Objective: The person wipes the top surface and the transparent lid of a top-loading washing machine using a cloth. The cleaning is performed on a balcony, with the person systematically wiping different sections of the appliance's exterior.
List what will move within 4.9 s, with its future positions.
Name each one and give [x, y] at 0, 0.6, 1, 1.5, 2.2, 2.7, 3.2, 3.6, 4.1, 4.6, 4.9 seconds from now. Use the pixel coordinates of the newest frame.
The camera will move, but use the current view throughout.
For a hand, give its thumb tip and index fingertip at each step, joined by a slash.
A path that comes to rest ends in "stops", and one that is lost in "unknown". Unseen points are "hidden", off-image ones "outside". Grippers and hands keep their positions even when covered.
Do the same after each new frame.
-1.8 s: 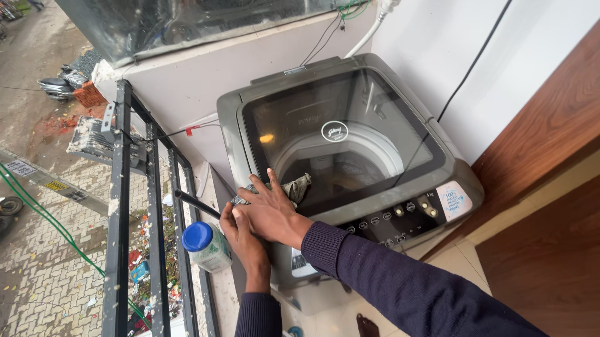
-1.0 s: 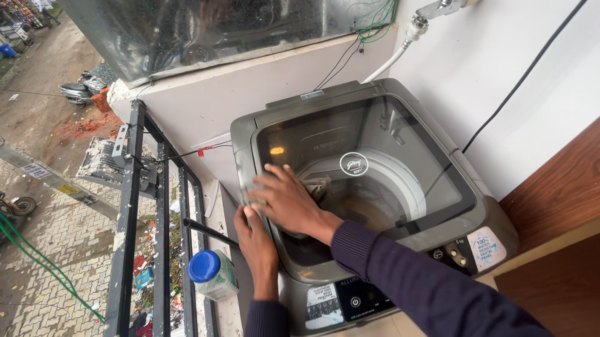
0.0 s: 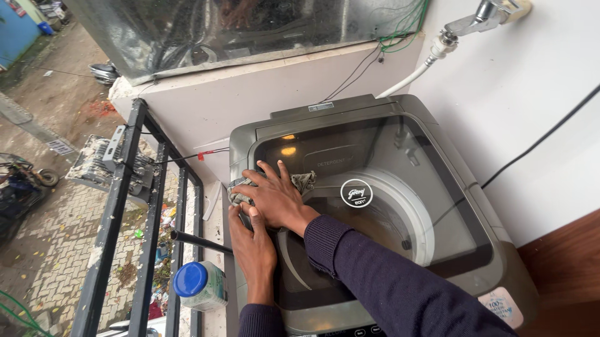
grey-green cleaning cloth: [277, 189] [274, 163] [279, 151] [302, 128] [302, 121] [317, 114] [385, 108] [400, 109] [420, 119] [425, 114] [420, 110]
left hand: [253, 209]/[239, 206] [266, 209]/[247, 206] [248, 149]/[239, 154] [263, 128]/[252, 124] [259, 124]/[250, 126] [266, 128]/[253, 129] [268, 131]/[254, 130] [267, 129]/[254, 126] [269, 129]/[254, 128] [255, 122]/[244, 123] [271, 113]/[257, 110]
right hand: [242, 209]/[236, 192] [244, 179]/[237, 165] [252, 166]/[243, 146] [269, 128]/[272, 113] [270, 130]/[265, 118] [286, 118]/[287, 110] [354, 105]/[357, 96] [371, 102]/[378, 93] [393, 108]/[404, 99] [409, 108]/[418, 98] [396, 109]/[395, 95]

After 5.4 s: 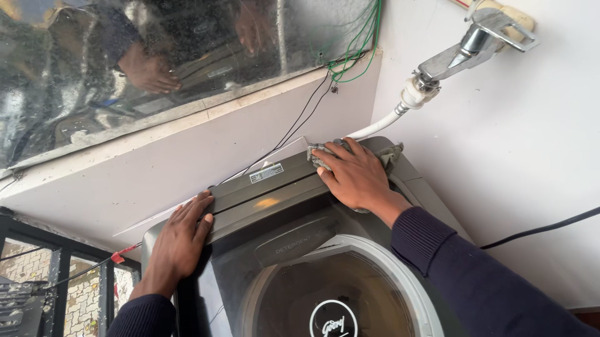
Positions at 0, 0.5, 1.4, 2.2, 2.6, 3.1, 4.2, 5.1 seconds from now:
grey-green cleaning cloth: [356, 161] [313, 162] [339, 166] [261, 190] [263, 200] [272, 186] [237, 220] [190, 242]
left hand: [209, 215]/[210, 197] [199, 213]/[204, 196] [196, 213]/[199, 202] [194, 215]/[199, 205] [184, 221]/[193, 209] [182, 224]/[181, 216] [161, 277]/[160, 256] [136, 275]/[126, 262]
right hand: [321, 171]/[315, 150] [279, 177]/[273, 156] [304, 170]/[302, 147] [223, 217]/[216, 192] [237, 222]/[228, 203] [231, 210]/[229, 184] [195, 249]/[191, 217] [161, 286]/[150, 259]

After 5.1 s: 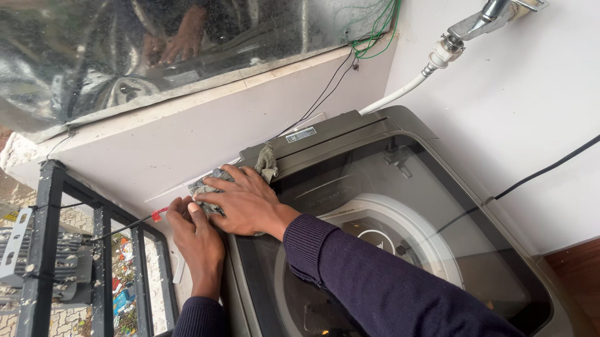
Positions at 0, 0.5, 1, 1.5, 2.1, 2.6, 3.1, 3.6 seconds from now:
grey-green cleaning cloth: [234, 183] [238, 200] [252, 229] [248, 208] [254, 228] [271, 255] [258, 241] [253, 217]
left hand: [192, 204]/[180, 197] [181, 208]/[174, 204] [191, 242]/[189, 233] [221, 256]/[203, 247] [212, 258]/[199, 251] [219, 283]/[207, 272] [221, 281]/[209, 272] [221, 278]/[216, 273]
right hand: [212, 217]/[199, 196] [215, 244]/[207, 237] [230, 284]/[217, 265] [219, 241]/[207, 222] [233, 272]/[221, 254] [249, 315]/[235, 296] [230, 287]/[215, 269] [222, 258]/[209, 240]

